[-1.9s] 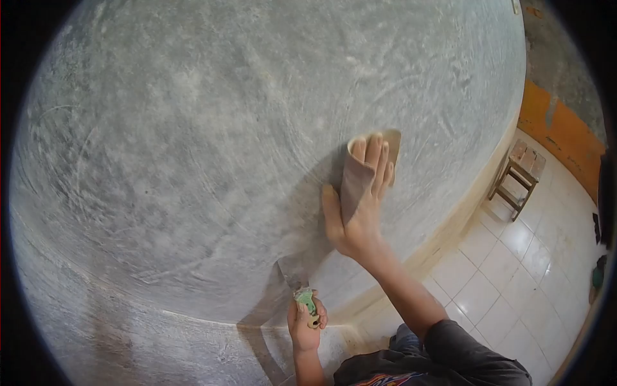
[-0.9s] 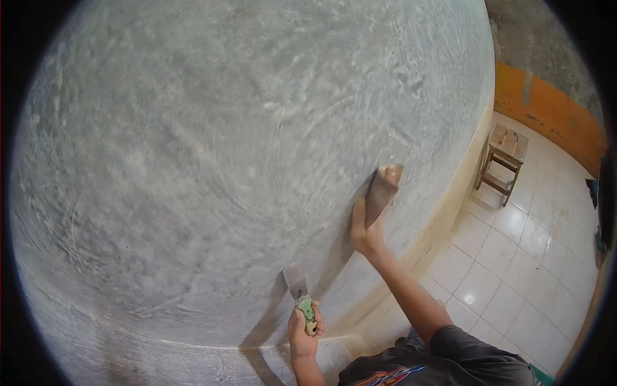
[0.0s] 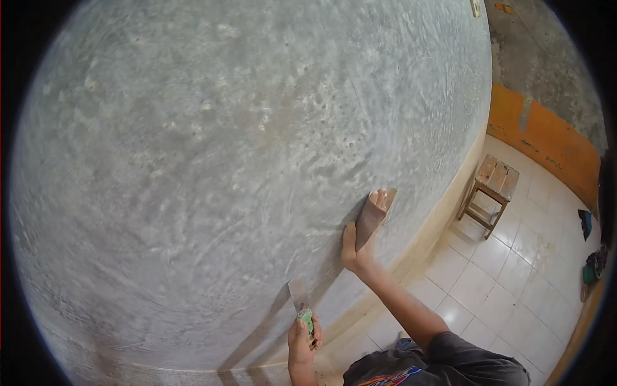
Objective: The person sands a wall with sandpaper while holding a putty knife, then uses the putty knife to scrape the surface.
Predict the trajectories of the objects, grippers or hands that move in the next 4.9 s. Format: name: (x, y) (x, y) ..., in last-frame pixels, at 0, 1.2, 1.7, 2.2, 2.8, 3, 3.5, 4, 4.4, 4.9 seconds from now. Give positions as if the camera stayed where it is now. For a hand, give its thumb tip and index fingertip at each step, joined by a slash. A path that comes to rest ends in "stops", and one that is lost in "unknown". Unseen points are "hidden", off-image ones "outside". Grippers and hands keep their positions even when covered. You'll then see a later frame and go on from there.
folded sheet of sandpaper: (373, 216) (422, 172) (442, 130) (441, 135) (444, 132) (445, 145) (466, 103) (473, 103) (471, 123) (482, 100)
green-handled putty knife: (304, 312) (389, 231) (414, 202) (412, 201) (416, 193) (423, 181) (453, 152) (463, 135) (466, 129) (480, 113)
left hand: (298, 320)/(315, 319) (387, 238)/(396, 243) (413, 207)/(420, 214) (412, 206)/(419, 212) (415, 196)/(423, 203) (422, 186)/(429, 192) (455, 154)/(458, 161) (464, 136)/(467, 144) (467, 130)/(471, 137) (482, 114)/(485, 119)
right hand: (344, 232)/(370, 203) (405, 188)/(418, 159) (427, 144)/(436, 116) (432, 144)/(435, 119) (432, 145)/(438, 119) (433, 154)/(442, 131) (455, 108)/(459, 90) (466, 108)/(469, 92) (466, 129)/(471, 114) (479, 106)/(480, 90)

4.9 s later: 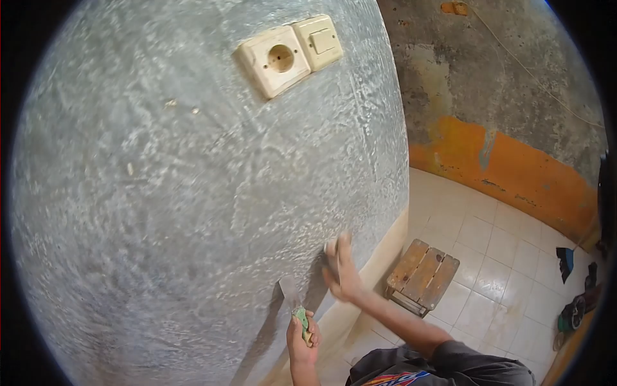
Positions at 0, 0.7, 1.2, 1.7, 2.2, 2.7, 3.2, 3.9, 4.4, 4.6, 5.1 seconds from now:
folded sheet of sandpaper: (335, 259) (371, 163) (385, 140) (394, 115) (383, 116) (366, 100) (342, 114) (243, 212) (202, 235) (178, 181) (158, 257)
green-handled putty knife: (298, 310) (333, 254) (357, 219) (390, 169) (389, 165) (372, 178) (328, 224) (259, 305) (262, 312) (258, 319) (213, 351)
left hand: (293, 319)/(309, 316) (329, 262)/(343, 261) (356, 223)/(368, 231) (391, 171)/(401, 174) (393, 168)/(400, 169) (375, 180)/(379, 177) (333, 229)/(338, 221) (268, 313)/(282, 304) (271, 318)/(284, 310) (266, 324)/(278, 315) (221, 363)/(231, 349)
right hand: (326, 269)/(331, 243) (359, 180)/(369, 150) (373, 158)/(376, 131) (389, 138)/(384, 115) (387, 138)/(376, 114) (375, 118)/(357, 105) (344, 133)/(329, 109) (260, 217)/(219, 214) (215, 222)/(167, 219) (197, 210)/(151, 191) (174, 271)/(137, 257)

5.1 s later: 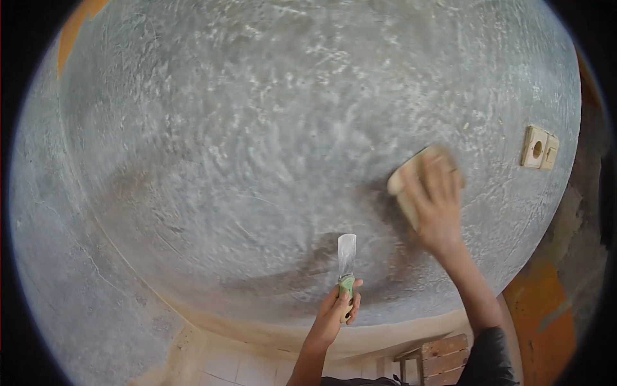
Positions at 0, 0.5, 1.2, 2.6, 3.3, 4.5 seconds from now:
folded sheet of sandpaper: (421, 183) (413, 196) (334, 226) (175, 162) (167, 181) (119, 191)
green-handled putty knife: (346, 277) (292, 291) (286, 295) (169, 264) (166, 259) (125, 246)
left hand: (345, 291)/(360, 287) (284, 303)/(306, 304) (277, 306)/(298, 307) (162, 271)/(176, 273) (159, 267)/(174, 268) (120, 250)/(130, 252)
right hand: (412, 201)/(409, 168) (385, 200)/(412, 171) (321, 240)/(324, 212) (189, 180)/(158, 159) (174, 200)/(155, 176) (124, 201)/(114, 186)

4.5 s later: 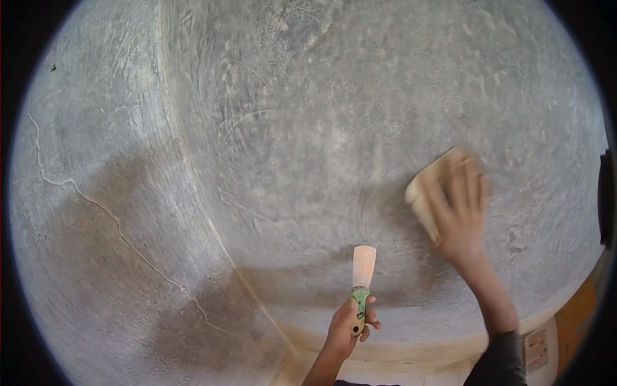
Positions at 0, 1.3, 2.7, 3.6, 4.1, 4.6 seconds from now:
folded sheet of sandpaper: (440, 189) (284, 247) (374, 311) (436, 327) (449, 333) (450, 337)
green-handled putty knife: (361, 289) (243, 266) (321, 302) (346, 319) (389, 327) (425, 327)
left hand: (351, 300)/(371, 299) (235, 273)/(251, 276) (314, 302)/(319, 311) (341, 319)/(341, 329) (386, 326)/(382, 335) (424, 327)/(419, 336)
right hand: (429, 208)/(426, 176) (281, 258)/(275, 230) (357, 304)/(382, 301) (406, 321)/(421, 326) (447, 326)/(451, 325) (448, 333)/(449, 331)

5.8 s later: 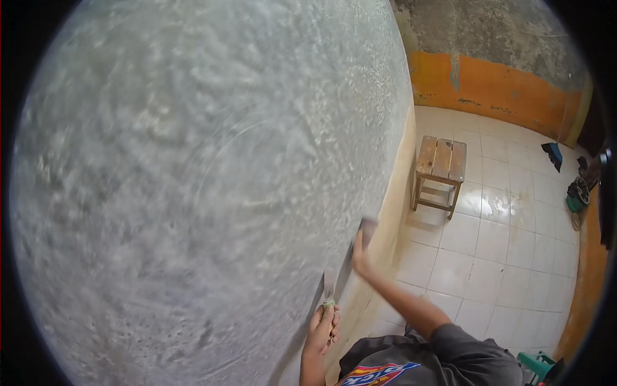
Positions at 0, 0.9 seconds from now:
folded sheet of sandpaper: (366, 232) (388, 178)
green-handled putty knife: (329, 300) (369, 217)
left hand: (331, 308)/(338, 309) (370, 223)/(376, 227)
right hand: (354, 248)/(364, 236) (381, 179)/(382, 174)

